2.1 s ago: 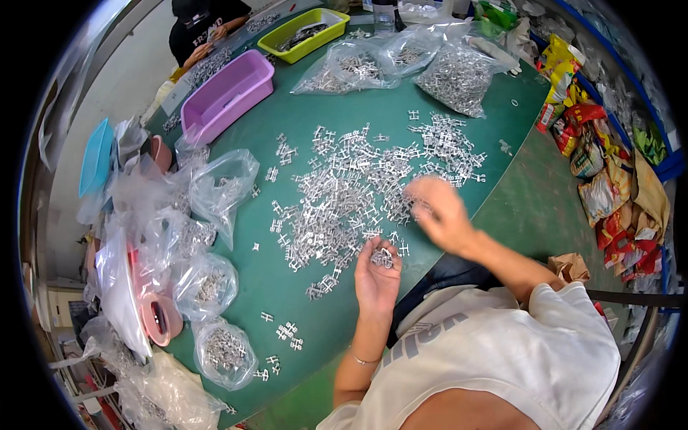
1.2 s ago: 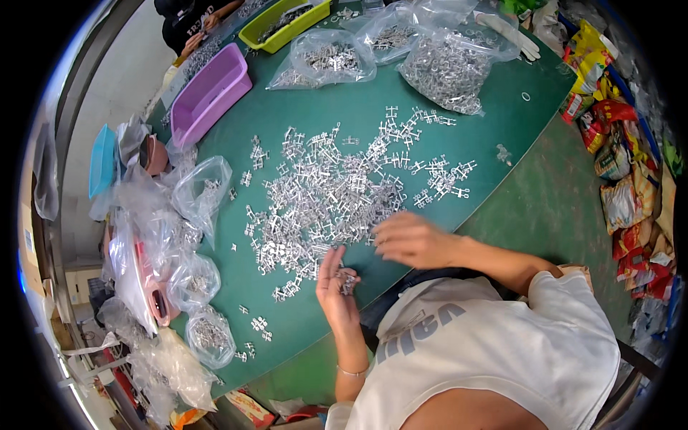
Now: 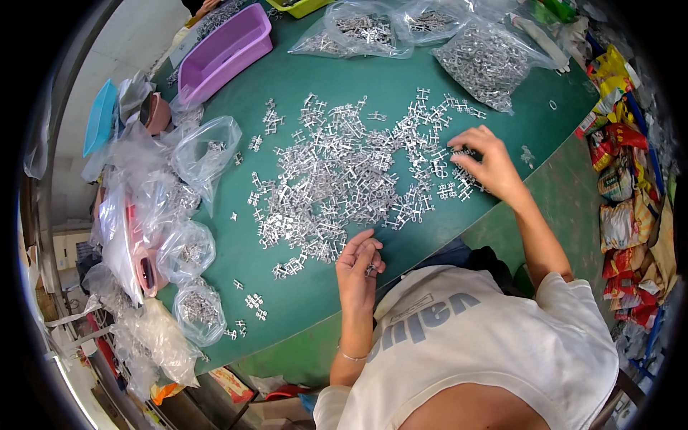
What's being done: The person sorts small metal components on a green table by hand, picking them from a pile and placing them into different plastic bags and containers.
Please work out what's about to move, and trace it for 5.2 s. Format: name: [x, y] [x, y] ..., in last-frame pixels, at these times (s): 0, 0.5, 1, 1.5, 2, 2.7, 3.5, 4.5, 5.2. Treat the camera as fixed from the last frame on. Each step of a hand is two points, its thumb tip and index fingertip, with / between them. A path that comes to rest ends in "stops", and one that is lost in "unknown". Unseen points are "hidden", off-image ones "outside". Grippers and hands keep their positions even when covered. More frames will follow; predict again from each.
pile of small metal components: [339, 181] [339, 181] [339, 181] [339, 181] [328, 181] [324, 180] [319, 197] [278, 216] [278, 216]
handful of small metal components: [372, 266] [392, 259] [410, 257] [404, 258] [385, 264] [302, 208] [272, 183] [315, 185] [350, 225]
left hand: [371, 245]/[371, 231] [393, 238]/[397, 222] [412, 234]/[424, 225] [401, 234]/[413, 228] [378, 237]/[387, 232] [312, 205]/[297, 192] [283, 174]/[278, 167] [331, 176]/[336, 173] [345, 215]/[352, 208]
right hand: [454, 159]/[451, 144] [461, 159]/[441, 156] [447, 174]/[442, 164] [436, 185]/[433, 177] [352, 201]/[330, 171] [379, 164]/[371, 157] [315, 139]/[307, 131] [328, 154]/[331, 148] [365, 168]/[361, 157]

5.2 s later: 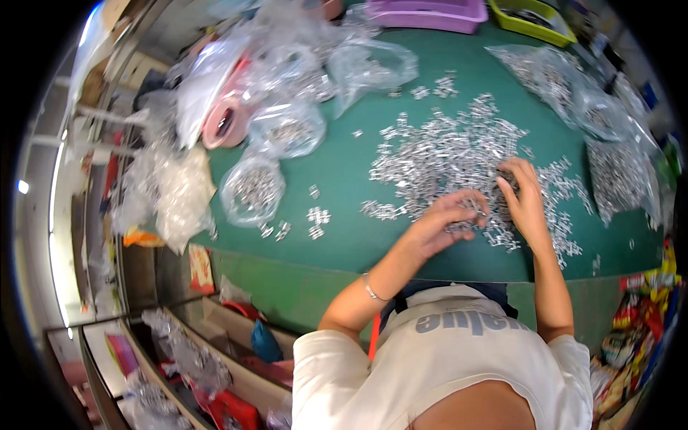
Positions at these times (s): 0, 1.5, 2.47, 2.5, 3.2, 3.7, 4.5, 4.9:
pile of small metal components: [457, 161] [497, 181] [477, 172] stops
handful of small metal components: [467, 215] [672, 185] hidden hidden hidden hidden hidden hidden
small metal component: hidden hidden hidden hidden hidden [442, 188] [375, 71] hidden
left hand: [471, 205]/[477, 203] [432, 190]/[414, 159] [398, 184]/[401, 177] [404, 184]/[406, 176] [475, 209]/[478, 194] [445, 183]/[448, 173] [385, 70]/[381, 59] [448, 128]/[450, 108]
right hand: [501, 182]/[503, 172] [667, 170]/[665, 163] [539, 187]/[544, 177] [535, 186]/[539, 177] [515, 177]/[517, 175] [494, 202]/[495, 196] [497, 195]/[490, 196] [521, 161]/[511, 143]

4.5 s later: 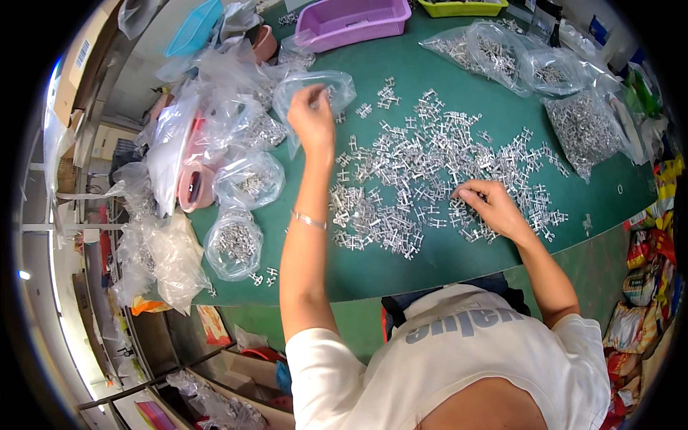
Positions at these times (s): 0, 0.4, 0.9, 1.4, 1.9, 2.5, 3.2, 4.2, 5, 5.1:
pile of small metal components: [430, 172] [439, 173] [441, 174] [433, 185] [444, 173] [444, 173] [444, 173] [456, 177] [465, 166] [465, 166]
few small metal components: hidden hidden hidden hidden [444, 184] [462, 188] [543, 79] hidden hidden hidden
left hand: [324, 98]/[319, 89] [400, 137]/[396, 117] [411, 199]/[414, 192] [423, 227]/[431, 213] [446, 192]/[445, 176] [458, 196]/[457, 174] [449, 210]/[453, 189] [435, 206]/[435, 184] [444, 166]/[444, 162] [442, 168]/[444, 166]
right hand: [463, 190]/[457, 191] [481, 147]/[466, 132] [482, 210]/[467, 205] [437, 143]/[443, 138] [455, 179]/[454, 183] [467, 192]/[470, 185] [545, 73]/[543, 70] [504, 193]/[502, 164] [502, 164]/[501, 159] [508, 163]/[504, 156]

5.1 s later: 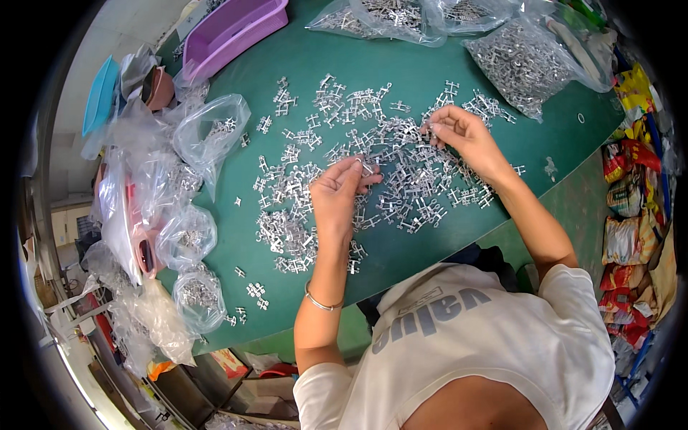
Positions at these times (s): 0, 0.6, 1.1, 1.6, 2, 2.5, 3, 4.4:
small metal component: [367, 166] [365, 175] [375, 178] [394, 182] hidden hidden hidden hidden
bunch of small metal components: [428, 129] [427, 126] [426, 146] [425, 170] [462, 135] [469, 170] hidden [472, 146]
left hand: [357, 164]/[361, 158] [369, 185]/[362, 166] [377, 191]/[372, 170] [398, 183]/[396, 168] outside [460, 149]/[461, 142] [388, 205]/[392, 195] [426, 170]/[419, 153]
right hand: [434, 131]/[427, 124] [412, 131]/[410, 126] [406, 141]/[418, 137] [412, 175]/[414, 165] [462, 145]/[453, 127] [468, 180]/[463, 181] [444, 167]/[436, 158] [477, 150]/[464, 137]

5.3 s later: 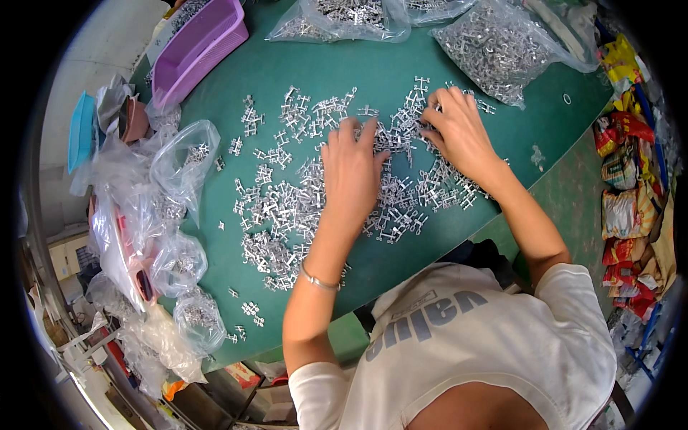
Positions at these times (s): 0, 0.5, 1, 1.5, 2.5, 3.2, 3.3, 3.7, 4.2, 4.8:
pile of small metal components: [349, 188] [359, 182] [352, 170] stops
handful of small metal components: hidden [337, 144] [352, 143] [369, 142] [377, 94] [399, 138] [405, 152] [423, 171] [406, 181] [410, 178]
left hand: [379, 152]/[375, 131] [339, 150]/[337, 138] [400, 126]/[395, 105] [372, 122]/[384, 111] [393, 87]/[390, 84] [394, 117]/[416, 125] [393, 124]/[422, 135] [409, 145]/[430, 149] [399, 161]/[414, 157] [418, 149]/[425, 137]
right hand: [429, 135]/[430, 126] [424, 142]/[418, 132] [424, 124]/[415, 106] [463, 108]/[453, 104] [422, 82]/[422, 72] [427, 115]/[437, 111] [424, 137]/[432, 129] [446, 145]/[448, 119] [474, 120]/[476, 102] [566, 20]/[569, 4]

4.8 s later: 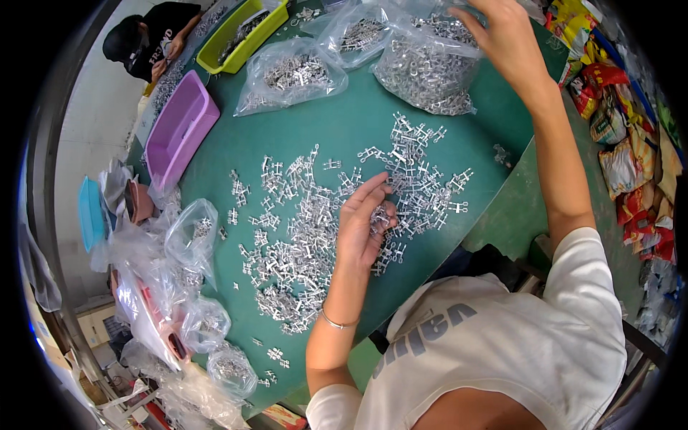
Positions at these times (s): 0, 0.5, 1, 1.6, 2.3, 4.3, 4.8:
pile of small metal components: [328, 226] [353, 220] [337, 219] [341, 224] [330, 238] stops
handful of small metal components: [380, 216] [383, 201] [385, 186] hidden hidden [395, 240] [391, 245]
left hand: [379, 189]/[386, 175] [391, 137]/[385, 128] [389, 182]/[394, 168] [388, 246]/[394, 231] [391, 241]/[393, 226] [412, 214]/[414, 221] [402, 220]/[405, 226]
right hand: [469, 11]/outside [421, 205]/[409, 168] [447, 165]/[444, 156] [439, 173]/[435, 161] [438, 167]/[436, 158] [428, 200]/[430, 196] [424, 208]/[429, 212]

